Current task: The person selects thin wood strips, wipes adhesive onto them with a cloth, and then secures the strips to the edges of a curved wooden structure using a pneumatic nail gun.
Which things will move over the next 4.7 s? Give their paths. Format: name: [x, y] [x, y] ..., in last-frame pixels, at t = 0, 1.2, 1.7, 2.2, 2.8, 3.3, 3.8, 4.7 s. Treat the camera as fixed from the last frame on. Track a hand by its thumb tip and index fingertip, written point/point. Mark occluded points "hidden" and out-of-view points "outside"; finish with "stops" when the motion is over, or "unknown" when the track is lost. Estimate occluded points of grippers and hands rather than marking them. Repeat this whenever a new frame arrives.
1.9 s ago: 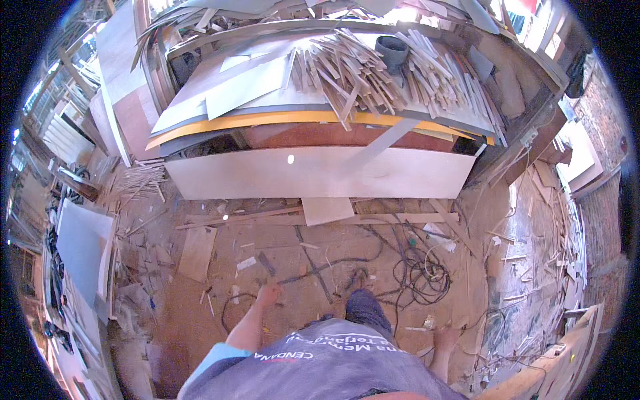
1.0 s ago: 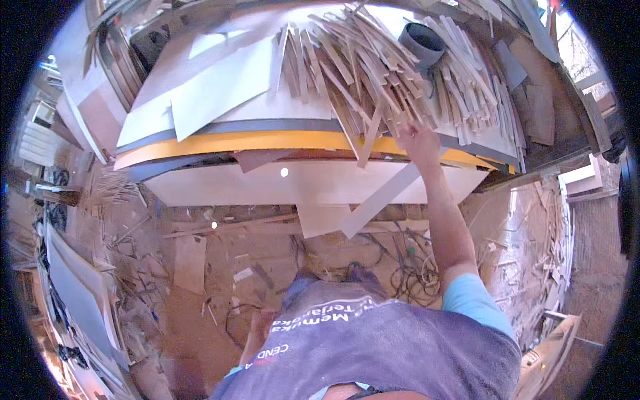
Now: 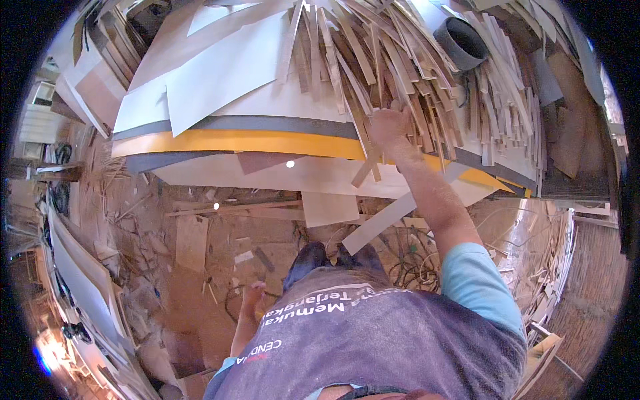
bunch of thin wood strips: hidden [307, 40] [298, 39] [293, 42] [285, 71] [263, 177] [324, 284] outside
left hand: [267, 289]/[265, 286] [254, 301]/[256, 307] [258, 309]/[260, 315] [255, 304]/[257, 308] [259, 300]/[260, 303] [242, 211]/[258, 200] [322, 273]/[328, 268] [402, 398]/[406, 397]
right hand: [375, 123]/[380, 121] [317, 82]/[336, 72] [312, 74]/[327, 62] [284, 68]/[321, 50] [291, 94]/[308, 85] [298, 252]/[310, 215] [330, 328]/[339, 307] outside

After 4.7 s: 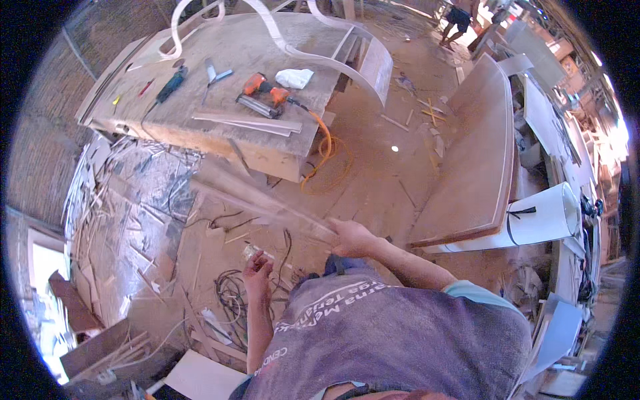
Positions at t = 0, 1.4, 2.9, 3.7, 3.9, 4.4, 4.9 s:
bunch of thin wood strips: [270, 203] [246, 65] stops
single thin wood strip: hidden [235, 84] [194, 184] [254, 137] [253, 131] [259, 142] [247, 142]
white cloth-like adhesive bag: [294, 78] [294, 78] [294, 78] [309, 70] [311, 81] [319, 102] [311, 78]
left hand: [270, 263]/[263, 251] [230, 157]/[237, 159] [197, 185]/[191, 188] [261, 145]/[250, 146] [260, 142]/[253, 141] [252, 151]/[255, 159] [237, 150]/[237, 151]
right hand: [330, 245]/[328, 223] [265, 108]/[266, 107] [286, 91]/[289, 91] [309, 52]/[303, 56] [316, 56]/[300, 64] [312, 80]/[306, 89] [291, 70]/[289, 75]

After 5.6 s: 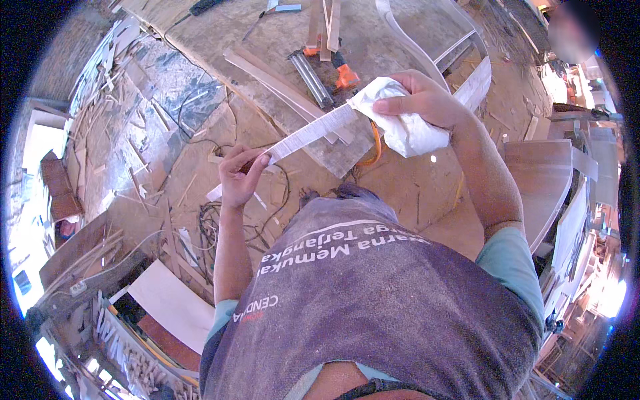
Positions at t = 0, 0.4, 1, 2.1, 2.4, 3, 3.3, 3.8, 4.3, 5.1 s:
single thin wood strip: [283, 149] [284, 146] [272, 116] [271, 120] [271, 115] [267, 106] [260, 101] [235, 78] [213, 143] [213, 136]
white cloth-like adhesive bag: [400, 120] [403, 121] [347, 86] [327, 71] [321, 83] [307, 122] [304, 137] [302, 154] [322, 128] [273, 154]
left hand: [266, 157]/[266, 151] [268, 156]/[267, 149] [264, 133]/[262, 119] [265, 139]/[265, 122] [266, 134]/[266, 117] [262, 119]/[265, 104] [253, 110]/[256, 94] [231, 93]/[236, 81] [184, 133]/[195, 131] [179, 114]/[192, 107]
right hand: [377, 107]/[369, 104] [381, 108]/[375, 104] [331, 64]/[328, 60] [305, 46]/[309, 45] [300, 64]/[305, 60] [288, 109]/[291, 102] [285, 128]/[287, 118] [281, 148]/[280, 135] [301, 118]/[302, 113] [248, 157]/[249, 145]

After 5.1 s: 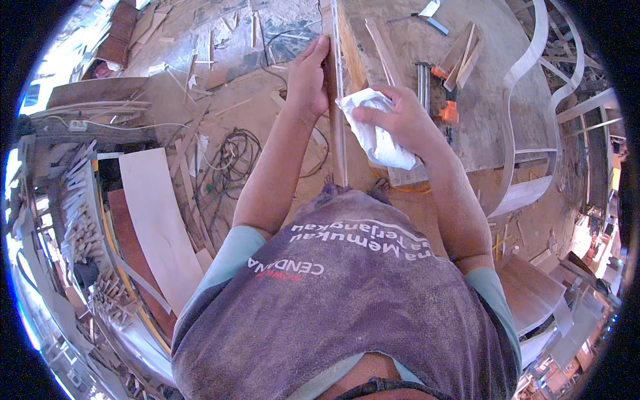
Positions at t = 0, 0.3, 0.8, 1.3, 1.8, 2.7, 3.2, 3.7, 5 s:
single thin wood strip: [334, 75] [332, 72] [325, 76] [304, 72] [305, 71] [228, 110] [246, 156] [298, 234] [278, 229]
white cloth-like adhesive bag: [377, 130] [379, 137] [385, 156] [399, 158] [385, 143] [466, 132] [471, 119] [475, 107] [475, 107]
left hand: [321, 34]/[336, 38] [318, 36]/[333, 45] [306, 34]/[317, 41] [271, 40]/[282, 41] [276, 53]/[285, 47] [223, 103]/[221, 98] [245, 170]/[244, 162] [305, 242]/[297, 234] [273, 228]/[278, 226]
right hand: [356, 116]/[360, 107] [358, 124]/[362, 116] [365, 150]/[368, 134] [383, 151]/[384, 137] [371, 132]/[375, 117] [476, 122]/[478, 125] [447, 58]/[440, 62] [406, 63]/[404, 60] [443, 96]/[454, 90]

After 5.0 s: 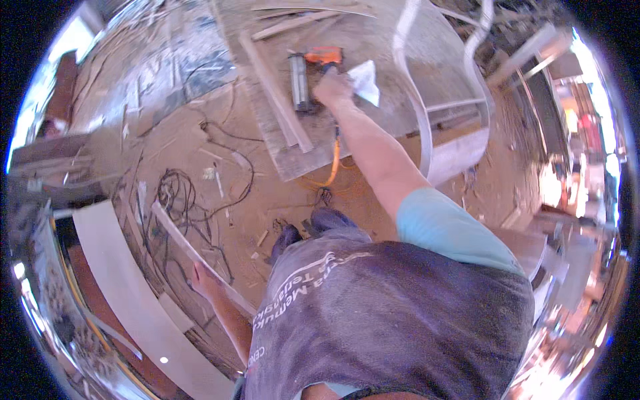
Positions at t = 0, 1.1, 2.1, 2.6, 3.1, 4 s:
single thin wood strip: [202, 262] [255, 162] [456, 132] stops
orange pneumatic nail gun: [316, 72] [473, 187] [524, 193] [503, 134] [495, 125] [495, 124]
left hand: [197, 262]/[202, 259] [256, 174]/[258, 177] [460, 133]/[455, 126] [459, 131]/[454, 126] [457, 134]/[454, 127] [471, 132]/[463, 124]
right hand: [326, 83]/[339, 74] [468, 197]/[475, 184] [523, 193]/[524, 192] [490, 136]/[488, 136] [479, 129]/[476, 130] [478, 127]/[476, 130]

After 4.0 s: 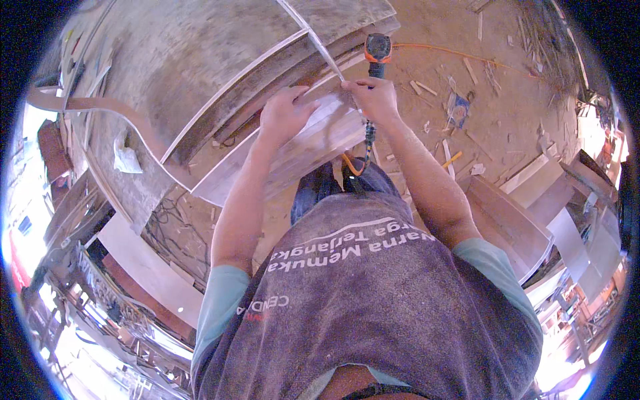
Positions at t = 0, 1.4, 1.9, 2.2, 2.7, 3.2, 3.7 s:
orange pneumatic nail gun: [376, 72] [396, 86] [392, 84] [389, 83] [390, 83] [389, 86] [399, 91]
left hand: [316, 106]/[305, 91] [329, 98]/[316, 90] [328, 98]/[314, 88] [328, 99]/[314, 88] stops
right hand: [345, 85]/[353, 86] [394, 71]/[392, 84] [390, 69]/[392, 84] [388, 69]/[389, 83] [389, 68]/[390, 84] [388, 72]/[389, 88] [398, 74]/[398, 87]

